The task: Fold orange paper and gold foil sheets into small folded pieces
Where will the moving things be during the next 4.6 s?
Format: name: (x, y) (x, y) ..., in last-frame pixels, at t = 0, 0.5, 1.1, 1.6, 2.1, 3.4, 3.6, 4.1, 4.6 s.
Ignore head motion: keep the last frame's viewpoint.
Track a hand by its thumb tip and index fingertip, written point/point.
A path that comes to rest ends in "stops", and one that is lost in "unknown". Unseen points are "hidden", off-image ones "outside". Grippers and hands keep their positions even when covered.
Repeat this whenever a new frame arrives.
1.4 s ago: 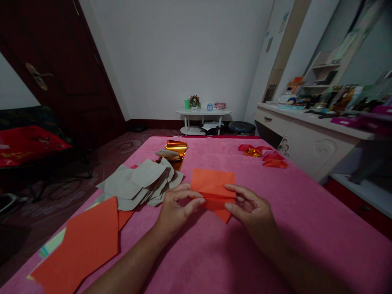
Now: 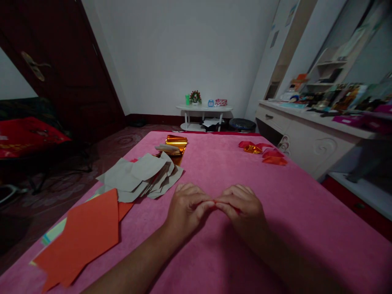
small creased orange paper: (214, 202) (215, 206) (217, 208) (216, 207) (215, 232) (217, 198) (218, 186) (212, 186) (210, 189)
left hand: (215, 202)/(215, 206) (204, 193)/(204, 200) (213, 201)/(209, 207) (209, 199)/(207, 206) (223, 205)/(212, 200) (199, 191)/(194, 200) (194, 179)/(196, 189) (213, 190)/(218, 200) (208, 187)/(209, 198)
right hand: (217, 201)/(216, 204) (227, 193)/(226, 203) (225, 198)/(228, 204) (224, 200)/(227, 209) (221, 208)/(228, 221) (231, 190)/(238, 202) (235, 185)/(232, 190) (231, 196)/(219, 197) (232, 188)/(229, 184)

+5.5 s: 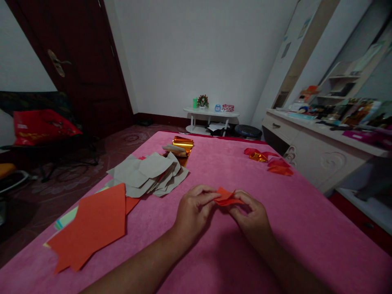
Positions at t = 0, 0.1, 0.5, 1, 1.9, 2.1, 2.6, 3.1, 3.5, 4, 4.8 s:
small creased orange paper: (226, 198) (226, 200) (214, 202) (216, 205) (222, 199) (220, 200) (218, 196) (216, 196) (215, 197) (215, 190) (218, 199)
left hand: (217, 201)/(226, 197) (215, 200)/(225, 196) (218, 202)/(220, 194) (221, 205)/(223, 203) (213, 195)/(214, 196) (212, 193)/(212, 198) (209, 189)/(211, 195) (205, 186)/(207, 189) (206, 188)/(205, 184) (213, 192)/(213, 187) (214, 197)/(214, 190)
right hand: (226, 202)/(224, 204) (227, 206)/(223, 204) (232, 201)/(236, 196) (224, 203)/(226, 195) (234, 191)/(235, 194) (235, 192)/(240, 182) (231, 197)/(231, 192) (230, 200)/(230, 197) (226, 201)/(226, 201) (225, 202)/(225, 202) (232, 197)/(234, 196)

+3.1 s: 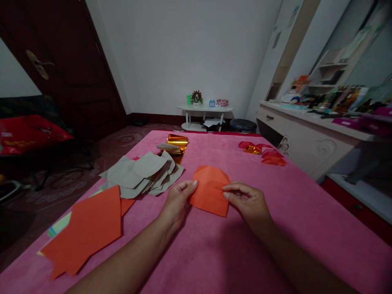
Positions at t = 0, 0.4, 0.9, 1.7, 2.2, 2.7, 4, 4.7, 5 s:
small creased orange paper: (211, 190) (210, 191) (209, 185) (212, 193) (215, 196) (220, 196) (185, 192) (205, 186) (212, 185)
left hand: (199, 182)/(201, 184) (200, 183)/(199, 180) (207, 187)/(207, 181) (208, 191)/(208, 184) (209, 195)/(208, 189) (199, 194)/(208, 204) (194, 181)/(191, 187) (195, 177)/(199, 185) (198, 180)/(205, 180)
right hand: (223, 193)/(224, 190) (220, 195)/(220, 194) (219, 195)/(219, 195) (225, 190)/(228, 189) (224, 191)/(226, 187) (247, 198)/(238, 201) (238, 182)/(223, 195) (229, 189)/(222, 204) (224, 190)/(224, 199)

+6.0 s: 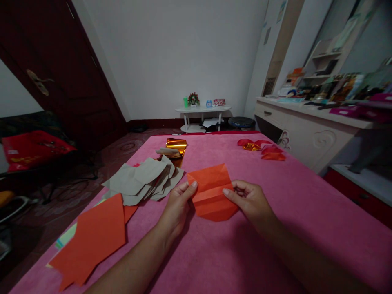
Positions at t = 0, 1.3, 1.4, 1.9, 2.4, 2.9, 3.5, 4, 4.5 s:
small creased orange paper: (212, 193) (210, 194) (209, 193) (215, 188) (213, 193) (211, 193) (215, 183) (210, 182) (234, 232)
left hand: (199, 182)/(206, 180) (200, 185)/(200, 189) (198, 185)/(199, 189) (203, 185)/(192, 171) (200, 185)/(200, 182) (203, 189)/(202, 185) (204, 187)/(208, 194) (205, 193)/(201, 194) (214, 192)/(216, 190)
right hand: (223, 191)/(223, 193) (222, 193)/(224, 169) (222, 195)/(222, 171) (224, 191)/(224, 180) (231, 184)/(224, 177) (229, 193)/(218, 189) (228, 191)/(230, 187) (235, 181)/(227, 178) (232, 220)/(215, 202)

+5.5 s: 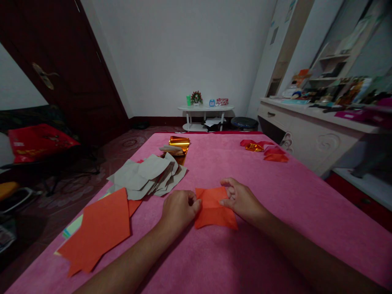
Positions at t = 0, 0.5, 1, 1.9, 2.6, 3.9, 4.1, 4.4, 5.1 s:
small creased orange paper: (214, 207) (214, 210) (211, 205) (211, 200) (211, 201) (212, 200) (211, 197) (211, 194) (211, 197)
left hand: (200, 200)/(194, 211) (197, 210)/(210, 209) (208, 225)/(211, 211) (201, 208)/(199, 213) (198, 204)/(196, 209) (198, 216)/(206, 205) (201, 205)/(206, 201) (200, 194)/(200, 195) (202, 202)/(201, 194)
right hand: (221, 201)/(218, 185) (240, 217)/(224, 207) (231, 210)/(224, 209) (231, 205)/(232, 212) (229, 201)/(234, 210) (236, 213)/(222, 203) (231, 203)/(223, 203) (226, 196)/(228, 201) (225, 200)/(225, 201)

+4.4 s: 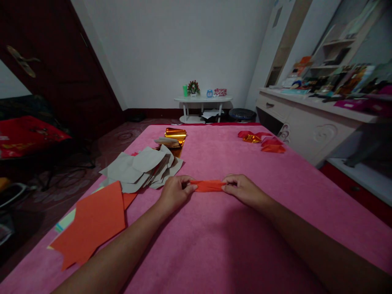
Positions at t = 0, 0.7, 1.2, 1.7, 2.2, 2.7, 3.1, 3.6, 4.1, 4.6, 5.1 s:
small creased orange paper: (208, 185) (208, 189) (209, 189) (208, 185) (200, 182) (199, 195) (201, 195) (199, 193) (211, 184) (208, 193) (208, 194)
left hand: (197, 186)/(197, 187) (199, 193)/(198, 186) (197, 201)/(201, 186) (198, 188)/(201, 187) (199, 187)/(198, 178) (186, 177)/(181, 158) (192, 181)/(192, 175) (196, 190)/(194, 171) (195, 189)/(197, 176) (196, 186)/(197, 193) (194, 186)/(193, 191)
right hand: (223, 187)/(225, 192) (222, 191)/(222, 192) (224, 199)/(216, 190) (219, 196)/(218, 190) (217, 185)/(218, 187) (212, 197)/(211, 198) (227, 189)/(219, 180) (218, 205)/(202, 208) (223, 186)/(218, 182) (224, 186)/(222, 187) (224, 188)/(227, 184)

